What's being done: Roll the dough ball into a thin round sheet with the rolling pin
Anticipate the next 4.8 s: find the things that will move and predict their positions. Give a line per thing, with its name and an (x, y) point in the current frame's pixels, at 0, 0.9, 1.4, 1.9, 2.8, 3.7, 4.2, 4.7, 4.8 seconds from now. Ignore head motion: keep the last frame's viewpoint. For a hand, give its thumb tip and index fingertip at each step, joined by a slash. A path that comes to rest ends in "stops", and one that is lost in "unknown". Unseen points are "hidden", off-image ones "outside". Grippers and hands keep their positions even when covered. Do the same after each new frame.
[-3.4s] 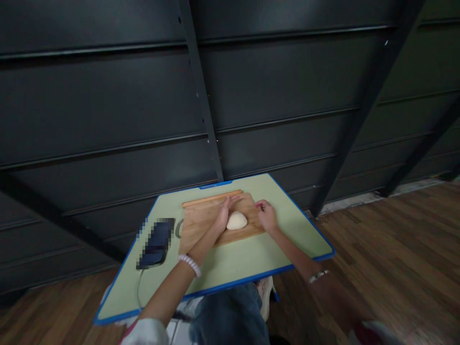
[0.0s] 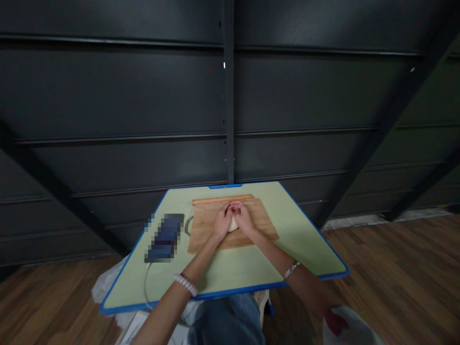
wooden rolling pin: (223, 199) (223, 199) (223, 199) (223, 199) (223, 198) (216, 187) (216, 211) (222, 214) (224, 217)
right hand: (234, 208)/(232, 205) (238, 207)/(239, 201) (244, 201)/(243, 201) unknown

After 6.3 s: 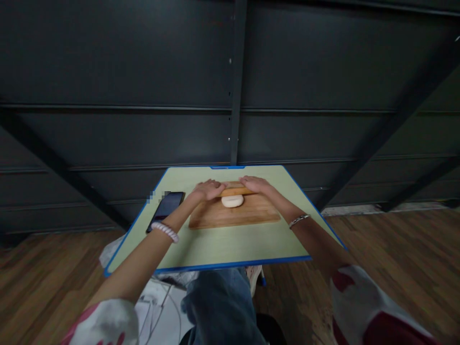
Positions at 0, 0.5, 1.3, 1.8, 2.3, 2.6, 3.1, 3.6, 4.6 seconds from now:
wooden rolling pin: (229, 193) (229, 191) (230, 198) (230, 203) (231, 210) (231, 214) (231, 207) (229, 199) (229, 191)
left hand: (227, 184)/(221, 187) (222, 180)/(217, 179) (223, 191)/(218, 183) (223, 201)/(216, 190) (215, 215)/(219, 208) (216, 222)/(220, 213) (226, 204)/(216, 196) (223, 189)/(215, 187) (218, 174)/(215, 179)
right hand: (239, 178)/(241, 181) (237, 175)/(240, 177) (245, 187)/(244, 185) (248, 196)/(245, 189) (253, 209)/(247, 205) (253, 215)/(249, 208) (243, 203)/(245, 191) (238, 185)/(239, 185) (239, 175)/(243, 178)

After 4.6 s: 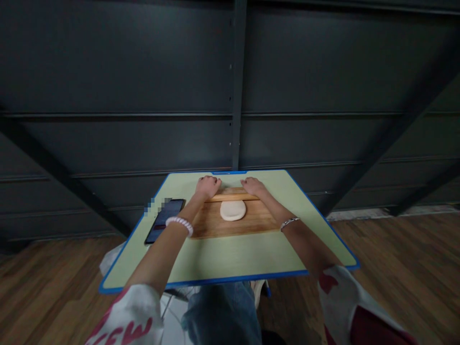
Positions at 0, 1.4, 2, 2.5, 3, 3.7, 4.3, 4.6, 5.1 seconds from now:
wooden rolling pin: (231, 197) (233, 210) (235, 223) (233, 222) (228, 214) (222, 206) (218, 205) (224, 206) (230, 211)
left hand: (219, 180)/(216, 184) (223, 207)/(218, 198) (228, 239)/(222, 217) (231, 237)/(219, 215) (228, 222)/(214, 208) (212, 206)/(201, 198) (207, 202)/(200, 193) (216, 208)/(203, 200) (229, 220)/(215, 209)
right hand: (241, 181)/(245, 183) (251, 204)/(248, 197) (256, 235)/(252, 216) (253, 218)/(247, 205) (242, 200)/(235, 193) (224, 187)/(222, 185) (220, 188)/(220, 182) (224, 187)/(225, 184) (239, 194)/(235, 191)

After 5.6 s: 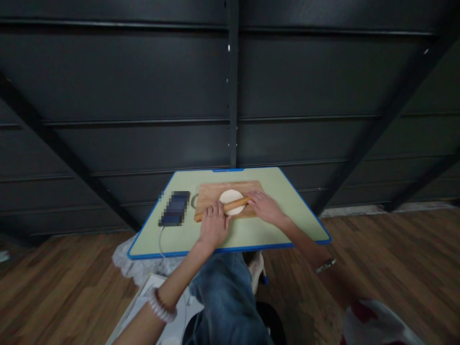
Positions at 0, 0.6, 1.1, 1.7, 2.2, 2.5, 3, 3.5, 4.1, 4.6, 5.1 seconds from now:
wooden rolling pin: (231, 206) (235, 212) (237, 208) (243, 201) (248, 196) (245, 197) (240, 204) (234, 208) (233, 209) (227, 202) (220, 199)
left hand: (230, 216)/(221, 202) (226, 219)/(224, 204) (235, 202)/(235, 191) (245, 193)/(244, 186) (250, 183)/(250, 178) (246, 182)/(246, 177) (236, 194)/(237, 185) (226, 211)/(227, 197) (229, 222)/(223, 205) (223, 212)/(213, 202) (213, 206)/(207, 197)
right hand: (250, 201)/(246, 194) (256, 222)/(256, 210) (248, 216)/(252, 203) (258, 202)/(260, 193) (260, 195)/(259, 191) (257, 197)/(261, 188) (248, 217)/(253, 204) (253, 223)/(248, 209) (246, 199)/(239, 194) (227, 188)/(223, 184) (211, 185)/(210, 182)

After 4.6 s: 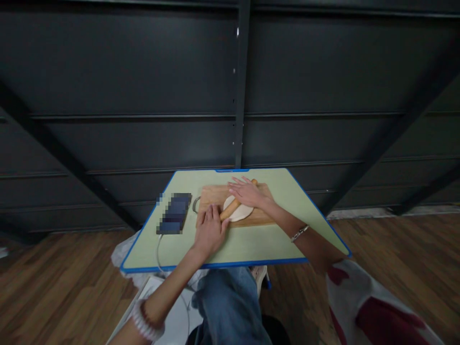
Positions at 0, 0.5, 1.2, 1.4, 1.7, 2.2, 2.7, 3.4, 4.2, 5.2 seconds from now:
wooden rolling pin: (232, 207) (224, 203) (230, 204) (232, 207) (238, 208) (241, 213) (244, 216) (246, 222) (265, 256) (268, 258)
left hand: (228, 219)/(217, 206) (216, 212)/(210, 201) (227, 217)/(219, 206) (231, 221)/(222, 207) (236, 225)/(227, 210) (234, 231)/(235, 214) (232, 230)/(240, 218) (229, 197)/(229, 199) (243, 192)/(240, 191) (244, 195)/(246, 189)
right hand: (232, 192)/(227, 187) (214, 187)/(213, 183) (231, 190)/(226, 186) (234, 191)/(228, 187) (243, 194)/(235, 190) (254, 201)/(246, 197) (262, 210)/(258, 204) (262, 226)/(262, 218) (294, 264)/(288, 251) (298, 273)/(292, 256)

